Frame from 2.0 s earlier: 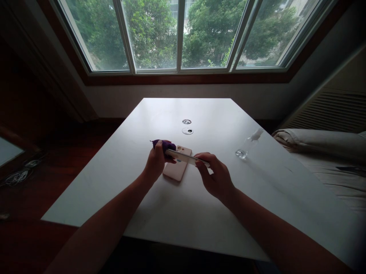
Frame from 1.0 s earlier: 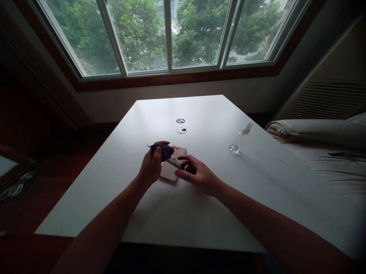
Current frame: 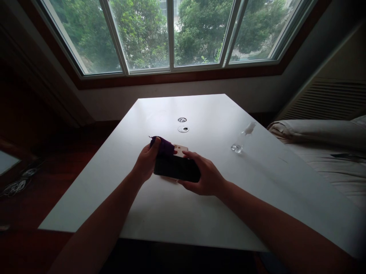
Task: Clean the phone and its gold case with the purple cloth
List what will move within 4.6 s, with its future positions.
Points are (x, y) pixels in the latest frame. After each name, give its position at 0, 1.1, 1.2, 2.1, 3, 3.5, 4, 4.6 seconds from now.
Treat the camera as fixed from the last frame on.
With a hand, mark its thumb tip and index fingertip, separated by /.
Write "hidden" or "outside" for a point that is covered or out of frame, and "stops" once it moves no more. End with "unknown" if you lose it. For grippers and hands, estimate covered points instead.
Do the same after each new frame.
cream smartphone: (177, 168) (186, 162) (186, 163) (186, 167) (195, 153) (194, 154) stops
purple cloth: (164, 147) (169, 171) (171, 172) (164, 162) (154, 156) (147, 143) (153, 149) (151, 149)
left hand: (159, 137)/(169, 146) (178, 171)/(179, 157) (179, 172)/(181, 157) (171, 161)/(174, 156) (166, 154)/(160, 154) (159, 140)/(156, 142) (162, 155)/(159, 150) (157, 150)/(156, 144)
right hand: (181, 183)/(183, 152) (185, 180)/(181, 158) (185, 179)/(177, 164) (187, 179)/(178, 160) (199, 158)/(184, 156) (198, 160)/(185, 157) (195, 161)/(184, 159) (195, 161)/(184, 157)

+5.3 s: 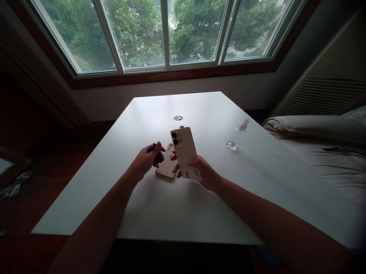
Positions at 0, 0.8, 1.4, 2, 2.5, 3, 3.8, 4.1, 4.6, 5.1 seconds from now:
cream smartphone: (186, 154) (186, 153) (191, 149) stops
purple cloth: (156, 154) (163, 157) (171, 162) stops
left hand: (163, 143)/(164, 152) (154, 138)/(173, 150) (166, 147)/(165, 152) (168, 152)/(165, 153) (166, 151)/(165, 146) (165, 149)/(164, 146) (163, 146)/(162, 147) (163, 147)/(161, 142) (162, 145)/(160, 147) (164, 147)/(163, 150)
right hand: (187, 163)/(174, 153) (190, 157)/(176, 153) (195, 155)/(180, 147) stops

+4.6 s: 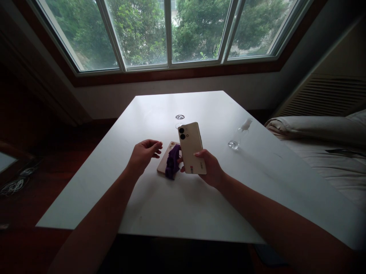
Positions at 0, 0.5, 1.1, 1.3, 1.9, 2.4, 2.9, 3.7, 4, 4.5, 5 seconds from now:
purple cloth: (173, 161) (173, 162) (173, 162) (173, 162) (173, 162) (173, 162) (172, 162) (172, 162) (173, 162) (173, 162) (162, 148)
left hand: (163, 143)/(161, 145) (165, 145)/(164, 148) (166, 146)/(164, 148) (166, 147)/(164, 144) (163, 142)/(161, 154) (168, 150)/(161, 159) (157, 155)/(151, 155) (140, 139)/(118, 129) (157, 145)/(153, 137) (177, 161)/(177, 149) (157, 138)/(159, 142)

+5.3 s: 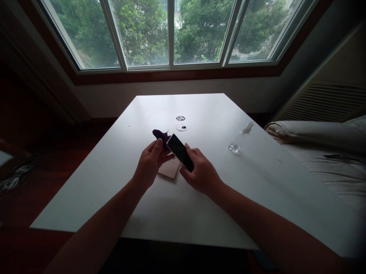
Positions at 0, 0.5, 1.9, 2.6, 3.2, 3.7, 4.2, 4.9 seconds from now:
cream smartphone: (181, 153) (180, 151) (184, 154) (189, 164) (178, 174) (175, 167) stops
purple cloth: (162, 140) (165, 155) (161, 169) (168, 169) hidden hidden hidden (200, 155)
left hand: (163, 140)/(169, 140) (170, 149)/(170, 147) (171, 155)/(168, 163) (163, 144)/(175, 166) (175, 150)/(182, 161) (171, 148)/(180, 155) (175, 151)/(176, 151) (174, 150)/(175, 150)
right hand: (183, 166)/(184, 144) (187, 161)/(188, 139) (192, 164)/(189, 140) (192, 166)/(174, 165) (180, 158)/(176, 158) (175, 169)/(173, 161) (179, 170)/(173, 162) (211, 145)/(207, 141)

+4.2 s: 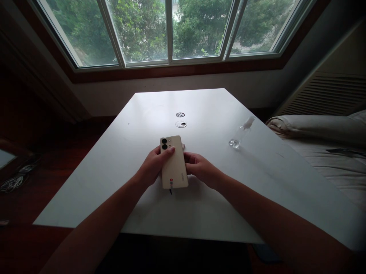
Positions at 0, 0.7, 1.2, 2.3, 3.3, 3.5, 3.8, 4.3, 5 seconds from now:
cream smartphone: (174, 162) (173, 161) (174, 155) (182, 165) (184, 167) (182, 167) (181, 169) (182, 172) (180, 168)
purple cloth: hidden (200, 151) (193, 157) (196, 161) (201, 158) (203, 160) (204, 160) (199, 161) (192, 163)
left hand: (175, 147)/(176, 147) (173, 146)/(174, 147) (176, 164)/(174, 162) (183, 170)/(189, 157) (184, 172)/(189, 160) (184, 173)/(187, 159) (184, 175)/(187, 160) (181, 173)/(188, 160) (181, 170)/(190, 156)
right hand: (178, 167)/(173, 158) (211, 141)/(207, 137) (199, 169)/(198, 159) (197, 151)/(191, 156) (205, 151)/(197, 153) (207, 150)/(195, 152) (210, 152)/(196, 155) (200, 159)/(194, 157) (189, 167)/(194, 161)

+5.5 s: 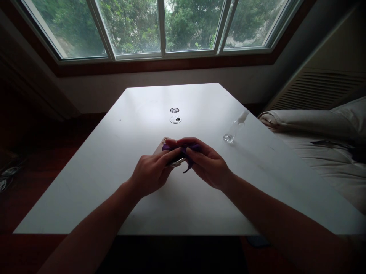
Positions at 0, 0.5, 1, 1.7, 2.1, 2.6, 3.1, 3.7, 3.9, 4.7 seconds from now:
cream smartphone: (176, 161) (173, 164) (174, 159) (172, 161) (173, 154) (179, 155) (180, 157) stops
purple cloth: (185, 151) (184, 156) (183, 148) (186, 153) (191, 156) (201, 143) (195, 143) (194, 143) (193, 143) (199, 144)
left hand: (174, 164)/(181, 148) (174, 164)/(182, 150) (172, 162)/(179, 152) (173, 162)/(178, 154) (175, 159)/(171, 150) (170, 145)/(178, 153) (176, 154)/(178, 143) (177, 161)/(177, 146) (176, 158)/(178, 149) (176, 156)/(181, 150)
right hand: (188, 150)/(181, 142) (180, 166)/(174, 147) (187, 150)/(179, 141) (180, 162)/(176, 146) (185, 157)/(179, 148) (195, 135)/(192, 131) (184, 144)/(188, 134) (186, 145)/(187, 135) (185, 148)/(185, 133) (194, 137)/(190, 131)

